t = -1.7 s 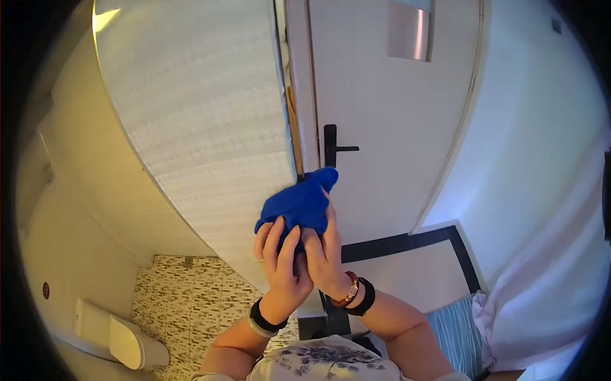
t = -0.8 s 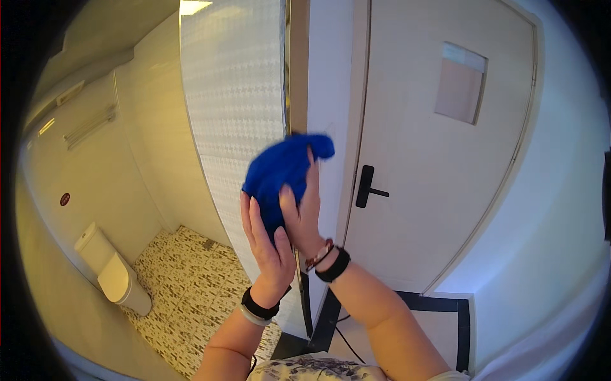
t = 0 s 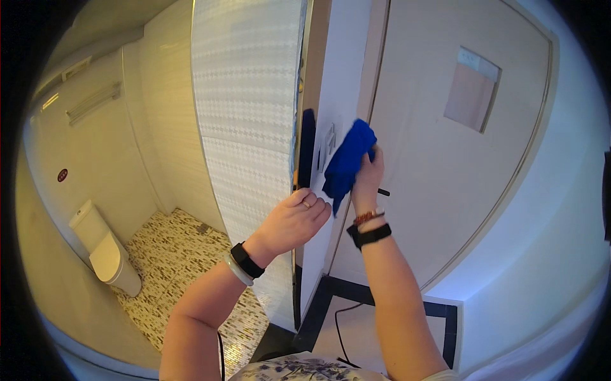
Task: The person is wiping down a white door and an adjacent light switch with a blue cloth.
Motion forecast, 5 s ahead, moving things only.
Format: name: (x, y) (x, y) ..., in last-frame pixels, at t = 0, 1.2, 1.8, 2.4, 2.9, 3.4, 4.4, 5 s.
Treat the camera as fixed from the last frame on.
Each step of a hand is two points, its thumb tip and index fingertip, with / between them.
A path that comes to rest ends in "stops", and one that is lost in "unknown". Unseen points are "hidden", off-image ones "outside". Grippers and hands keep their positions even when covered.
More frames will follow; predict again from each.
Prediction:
blue cleaning cloth: (347, 162) (352, 143) (349, 143) (345, 160) (330, 160) (337, 153) (332, 167) (325, 184)
right hand: (366, 149)/(368, 142) (355, 114)/(359, 108) (355, 124)/(351, 112) (353, 138)/(341, 123) (332, 154)/(340, 135) (351, 130)/(354, 122) (342, 158)/(346, 147) (331, 177)/(336, 165)

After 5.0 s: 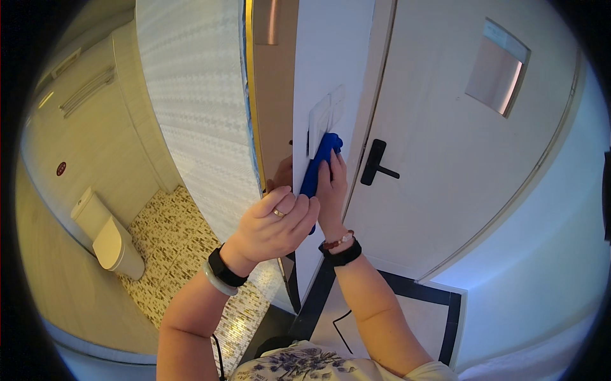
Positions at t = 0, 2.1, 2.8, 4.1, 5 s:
blue cleaning cloth: (320, 170) (339, 206) (398, 179) (425, 52) (432, 4)
left hand: (305, 216)/(317, 202) (344, 246)/(332, 215) (379, 172)/(377, 160) (412, 74)/(425, 53) (438, 9)/outside
right hand: (327, 162)/(334, 147) (338, 202)/(346, 178) (415, 177)/(416, 156) (434, 50)/(435, 31) (448, 16)/outside

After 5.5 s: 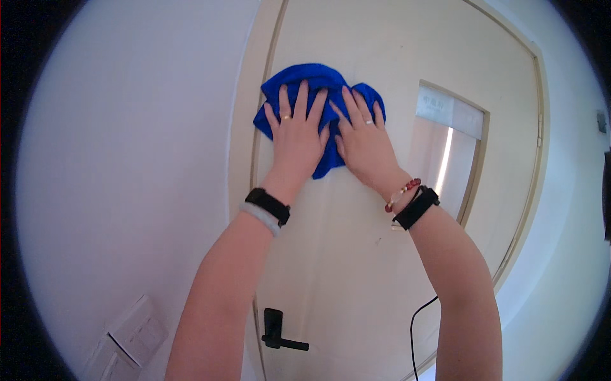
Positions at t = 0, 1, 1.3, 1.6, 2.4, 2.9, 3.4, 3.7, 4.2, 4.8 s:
blue cleaning cloth: (319, 112) (295, 89) (291, 98) (275, 149) (279, 95) (271, 151) (277, 218) (302, 192) (344, 80) (345, 109)
left hand: (328, 123)/(325, 90) (303, 88)/(293, 63) (298, 101)/(290, 73) (280, 159)/(268, 130) (282, 94)/(269, 69) (273, 162)/(263, 131) (286, 231)/(267, 206) (315, 203)/(301, 170) (358, 85)/(356, 53) (357, 114)/(356, 81)
right hand: (343, 135)/(339, 104) (309, 104)/(307, 77) (304, 118)/(304, 89) (290, 176)/(285, 144) (288, 112)/(286, 81) (284, 178)/(278, 143) (298, 250)/(289, 222) (326, 222)/(317, 187) (365, 97)/(366, 64) (364, 132)/(368, 96)

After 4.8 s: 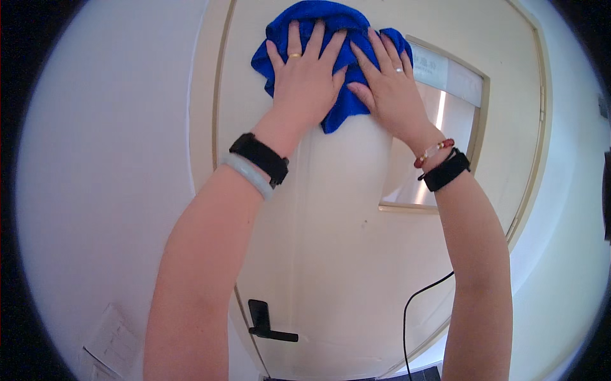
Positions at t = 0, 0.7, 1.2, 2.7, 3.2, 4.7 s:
blue cleaning cloth: (331, 59) (322, 197) (312, 199) (341, 132) (367, 94) (379, 104)
left hand: (345, 66)/(345, 31) (330, 221)/(328, 189) (324, 217)/(319, 185) (355, 148)/(349, 114) (378, 106)/(380, 74) (389, 130)/(391, 97)
right hand: (353, 85)/(357, 46) (343, 230)/(343, 195) (335, 229)/(331, 195) (359, 166)/(362, 132) (392, 109)/(392, 80) (403, 115)/(400, 89)

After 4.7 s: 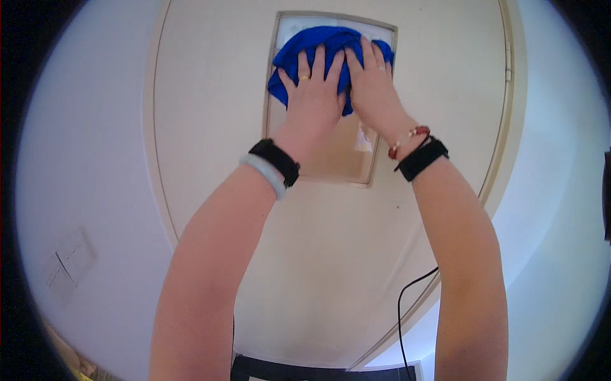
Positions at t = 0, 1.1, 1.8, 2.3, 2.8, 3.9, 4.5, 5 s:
blue cleaning cloth: (329, 65) (323, 142) (329, 159) (332, 139) (335, 128) (328, 127) (330, 114) (331, 96)
left hand: (342, 94)/(344, 56) (330, 175)/(331, 140) (340, 182)/(336, 167) (337, 175)/(334, 139) (337, 163)/(336, 125) (328, 158)/(328, 125) (335, 150)/(340, 113) (346, 121)/(344, 86)
right hand: (357, 76)/(353, 49) (353, 173)/(347, 148) (359, 183)/(357, 173) (350, 173)/(349, 143) (349, 162)/(349, 132) (339, 161)/(342, 134) (347, 151)/(353, 124) (354, 121)/(360, 90)

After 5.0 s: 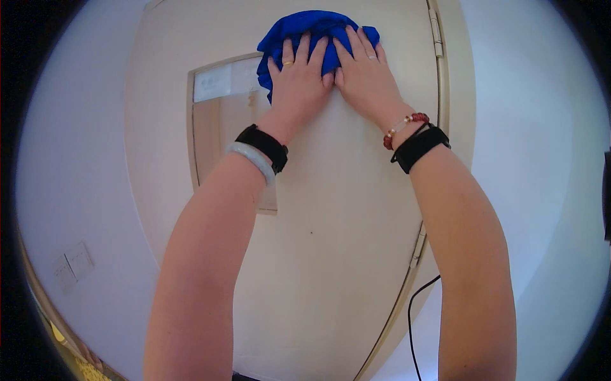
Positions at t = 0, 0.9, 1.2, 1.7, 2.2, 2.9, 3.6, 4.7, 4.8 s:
blue cleaning cloth: (315, 50) (309, 105) (317, 56) (317, 48) (334, 68) (323, 77) (338, 74) (345, 68) (344, 66)
left hand: (332, 72)/(326, 39) (320, 134)/(317, 94) (324, 76)/(336, 35) (340, 52)/(332, 13) (352, 80)/(353, 42) (325, 100)/(341, 64) (354, 100)/(357, 60) (358, 62)/(358, 33) (356, 63)/(354, 35)
right hand: (341, 69)/(341, 40) (339, 131)/(335, 108) (359, 77)/(355, 51) (358, 51)/(348, 19) (365, 83)/(366, 54) (362, 102)/(356, 77) (360, 94)/(362, 62) (361, 54)/(357, 32) (360, 57)/(357, 33)

